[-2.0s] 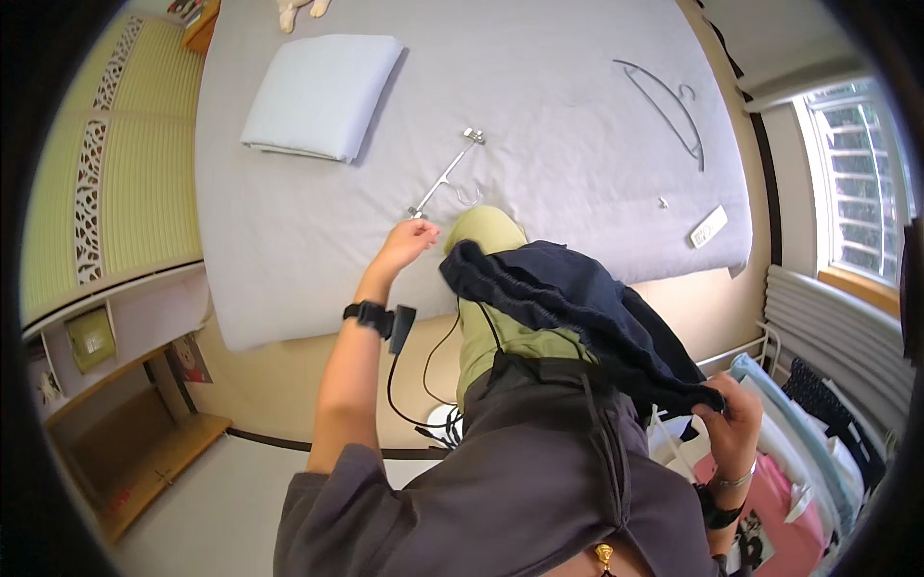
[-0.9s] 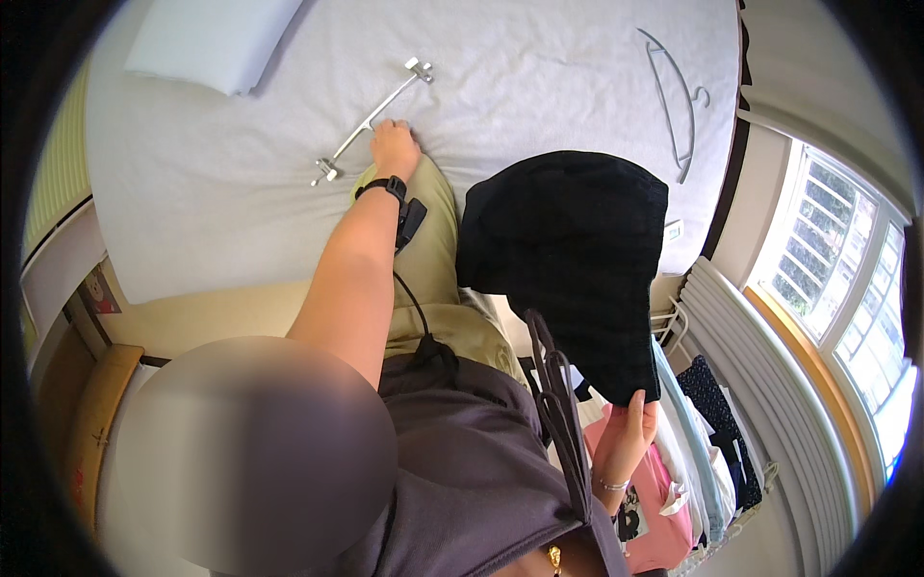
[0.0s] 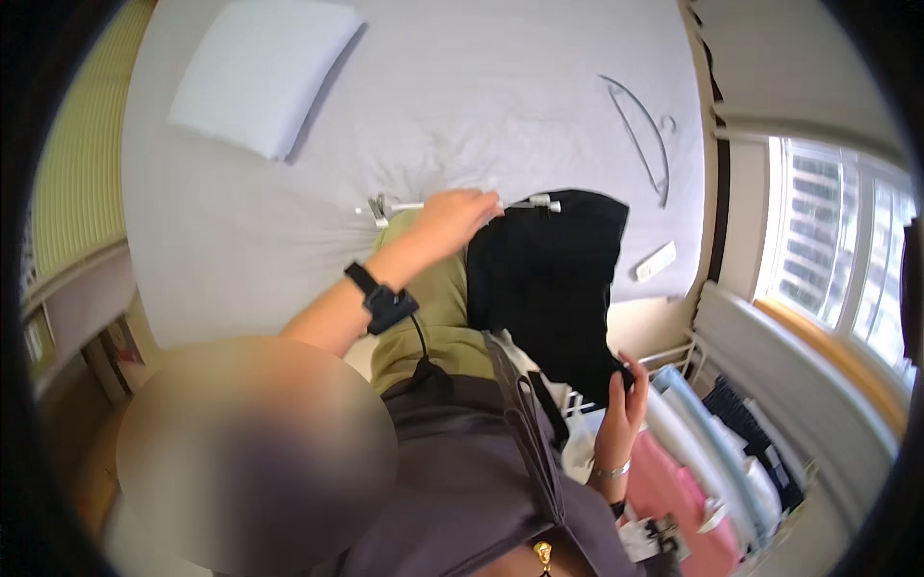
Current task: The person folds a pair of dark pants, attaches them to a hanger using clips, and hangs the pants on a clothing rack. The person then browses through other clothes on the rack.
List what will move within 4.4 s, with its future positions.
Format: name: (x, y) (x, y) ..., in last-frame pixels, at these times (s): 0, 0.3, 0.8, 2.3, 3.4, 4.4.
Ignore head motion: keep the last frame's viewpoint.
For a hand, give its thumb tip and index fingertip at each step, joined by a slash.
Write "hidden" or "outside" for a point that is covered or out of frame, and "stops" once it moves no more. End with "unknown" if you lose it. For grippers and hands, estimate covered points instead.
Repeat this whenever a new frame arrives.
dark navy pants: (549, 281) (557, 305) (624, 388) (659, 491) (523, 453) (523, 430)
metal clip hanger: (459, 205) (442, 260) (483, 303) (697, 400) (431, 354) (398, 384)
left hand: (484, 194)/(483, 190) (480, 263)/(466, 261) (523, 329)/(517, 324) (689, 475)/(706, 463) (449, 420)/(452, 423) (395, 417)/(406, 420)
right hand: (617, 375)/(625, 353) (606, 388)/(611, 371) (619, 419)/(629, 404) (671, 509)/(680, 503) (506, 536)/(499, 516) (509, 510)/(524, 488)

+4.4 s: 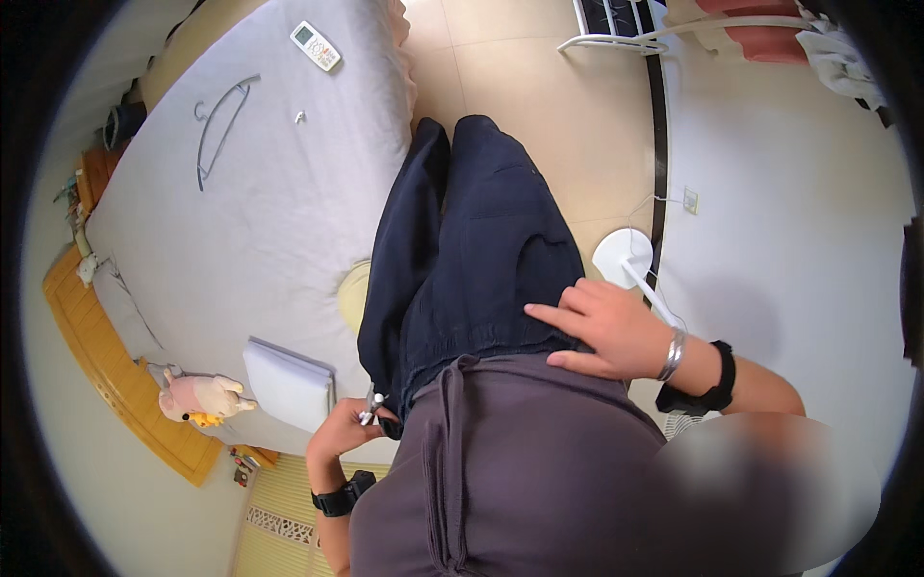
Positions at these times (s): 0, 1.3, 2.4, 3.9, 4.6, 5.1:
dark navy pants: (469, 267) (449, 283) (447, 271) (430, 270) (382, 311) (424, 293)
metal clip hanger: (371, 411) (333, 447) (294, 395) (350, 377) (267, 412) (366, 423)
left hand: (379, 432)/(392, 420) (363, 487)/(368, 474) (295, 446)/(307, 432) (379, 397)/(371, 384) (313, 388)/(309, 374) (406, 421)/(400, 409)
right hand: (556, 357)/(538, 311) (486, 280)/(512, 253) (519, 328)/(517, 307) (550, 321)/(548, 297) (563, 265)/(554, 254) (571, 318)/(568, 295)

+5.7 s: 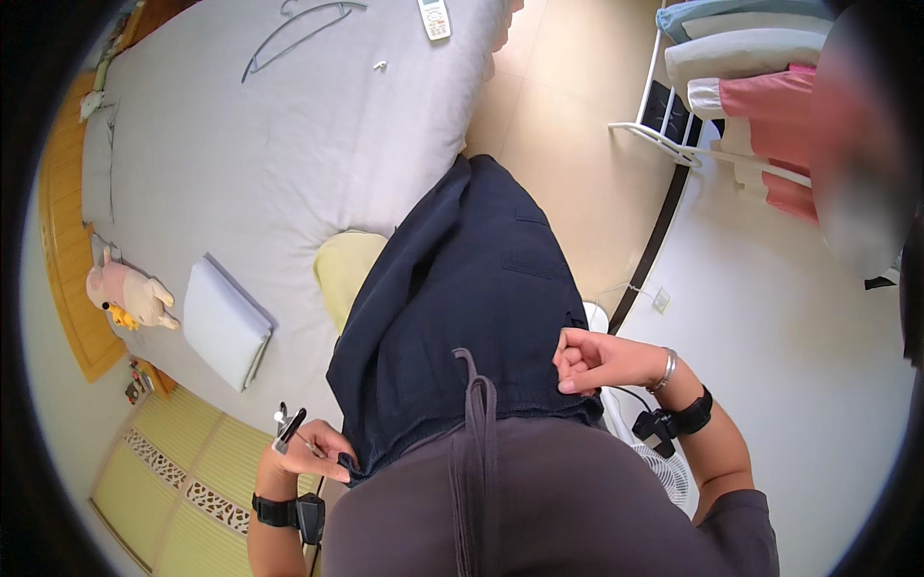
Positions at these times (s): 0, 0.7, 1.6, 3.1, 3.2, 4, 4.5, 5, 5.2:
dark navy pants: (462, 310) (445, 297) (436, 286) (461, 300) (464, 291) (465, 296) (426, 309) (429, 313) (418, 321)
metal clip hanger: (296, 436) (228, 361) (275, 395) (330, 436) (326, 426) (333, 325) (289, 437) (291, 437) (302, 434)
left hand: (347, 478)/(351, 467) (252, 432)/(255, 425) (324, 445)/(334, 429) (342, 442)/(329, 446) (327, 442)/(315, 434) (348, 340)/(339, 329) (292, 469)/(291, 447) (295, 460)/(299, 441) (310, 451)/(302, 438)
right hand: (559, 383)/(557, 367) (477, 390)/(470, 379) (535, 351)/(533, 319) (536, 399)/(522, 349) (528, 407)/(495, 368) (487, 416)/(470, 347) (439, 295)/(469, 278) (453, 320)/(458, 291) (478, 342)/(462, 312)

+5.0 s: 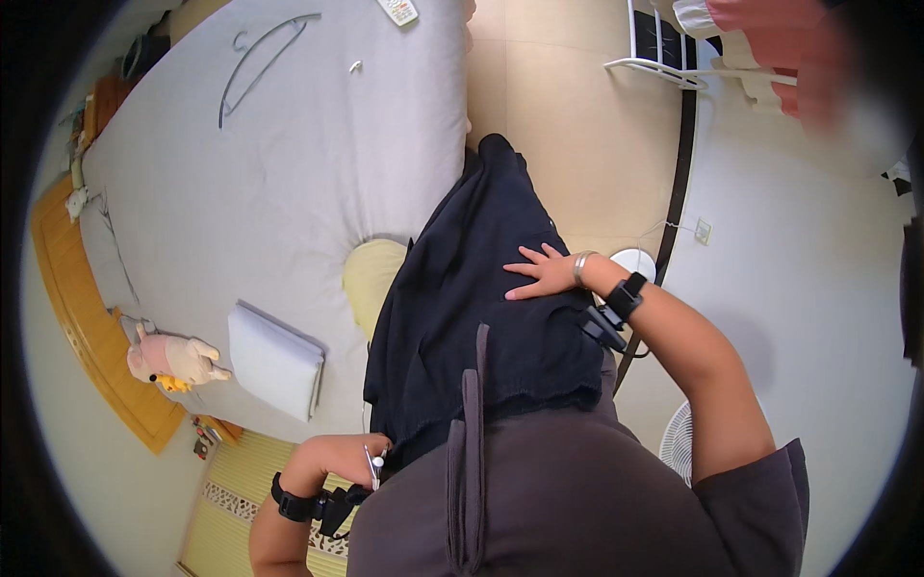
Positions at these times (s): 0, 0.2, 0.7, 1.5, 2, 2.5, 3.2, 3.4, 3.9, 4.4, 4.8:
dark navy pants: (484, 303) (477, 315) (469, 324) (422, 285) (423, 216) outside hidden hidden hidden (710, 139) (742, 213)
metal clip hanger: (372, 464) (383, 460) (389, 407) (314, 411) (292, 301) hidden hidden hidden hidden hidden (66, 246)
left hand: (382, 487)/(381, 467) (396, 475)/(383, 463) (430, 395)/(417, 404) (322, 391)/(334, 388) (355, 266)/(332, 237) unknown
right hand: (510, 304)/(506, 271) (543, 322)/(518, 294) (608, 364)/(561, 306) (540, 227)/(505, 217) (588, 99)/(504, 70) unknown

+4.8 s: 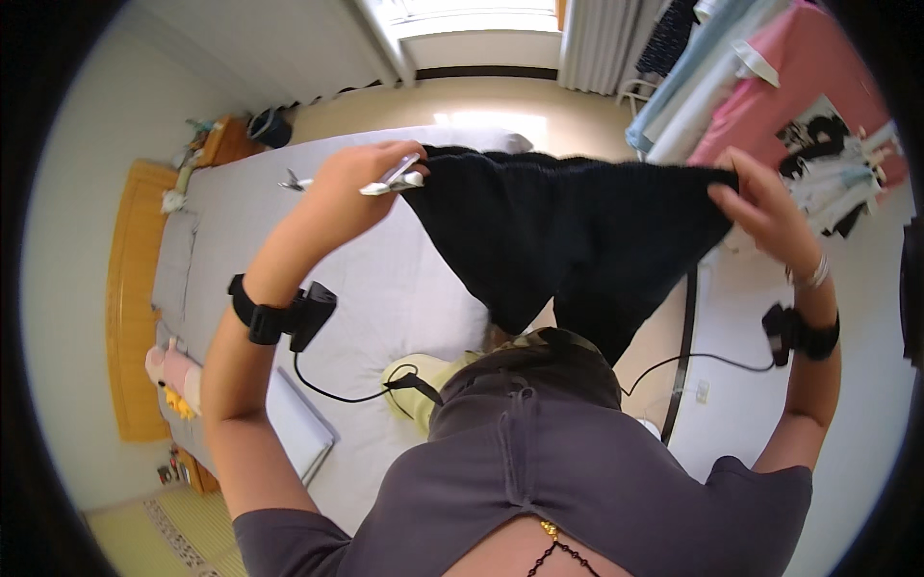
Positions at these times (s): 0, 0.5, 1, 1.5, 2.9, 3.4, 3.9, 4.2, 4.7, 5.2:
dark navy pants: (563, 231) (485, 325) (441, 363) (488, 372) (473, 342) (489, 341) (488, 336) (553, 256) (559, 193) (470, 247)
metal clip hanger: (346, 185) (269, 323) (272, 356) (378, 337) (417, 397) (421, 387) (422, 391) (401, 385) (399, 310) (390, 295)
left hand: (404, 172)/(417, 160) (240, 302)/(277, 306) (229, 437)/(279, 406) (457, 278)/(448, 275) (474, 420)/(474, 407) (492, 418)/(497, 402) (482, 406)/(485, 393) (394, 333)/(394, 336) (398, 264)/(383, 224) (394, 225)/(378, 200)
right hand: (714, 192)/(716, 183) (626, 297)/(613, 259) (480, 302)/(457, 305) (480, 313)/(475, 304) (549, 400)/(523, 391) (589, 396)/(543, 384) (564, 377)/(559, 361) (621, 195)/(607, 190) (596, 166)/(580, 137) (537, 242)/(527, 176)

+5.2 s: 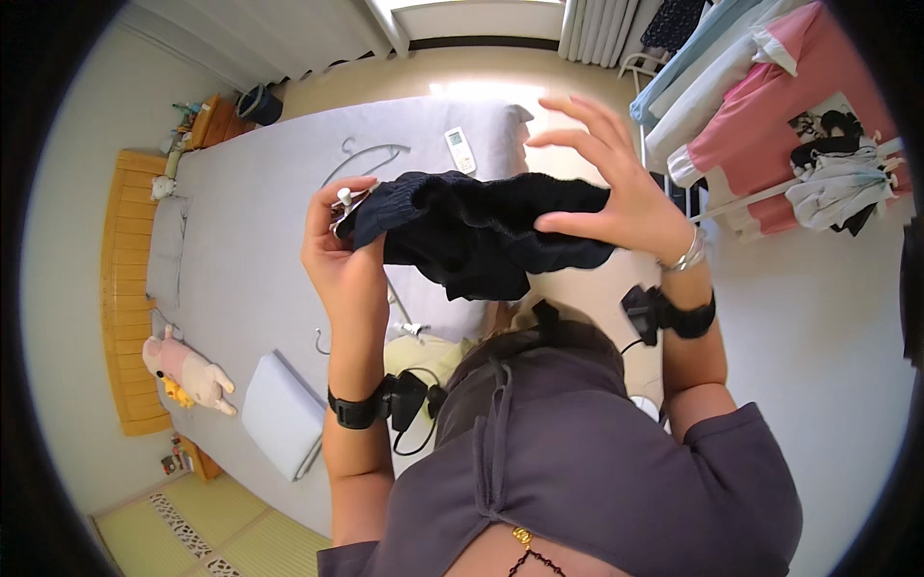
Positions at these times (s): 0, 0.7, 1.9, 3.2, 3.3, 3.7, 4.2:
dark navy pants: (476, 231) (453, 247) (455, 348) (484, 327) (486, 323) (485, 317) (494, 321)
metal clip hanger: (387, 286) (339, 334) (358, 450) (416, 364) (411, 363) (404, 364) (404, 367)
left hand: (389, 207)/(371, 179) (313, 256)/(292, 238) (331, 399)/(330, 388) (392, 309)/(419, 309) (403, 311)/(419, 311) (430, 317)/(419, 332) (449, 308)/(435, 333)
right hand: (551, 225)/(542, 151) (581, 144)/(571, 140) (504, 311)/(488, 322) (485, 310)/(475, 319) (485, 309)/(469, 322) (484, 311)/(471, 314) (493, 320)/(480, 311)

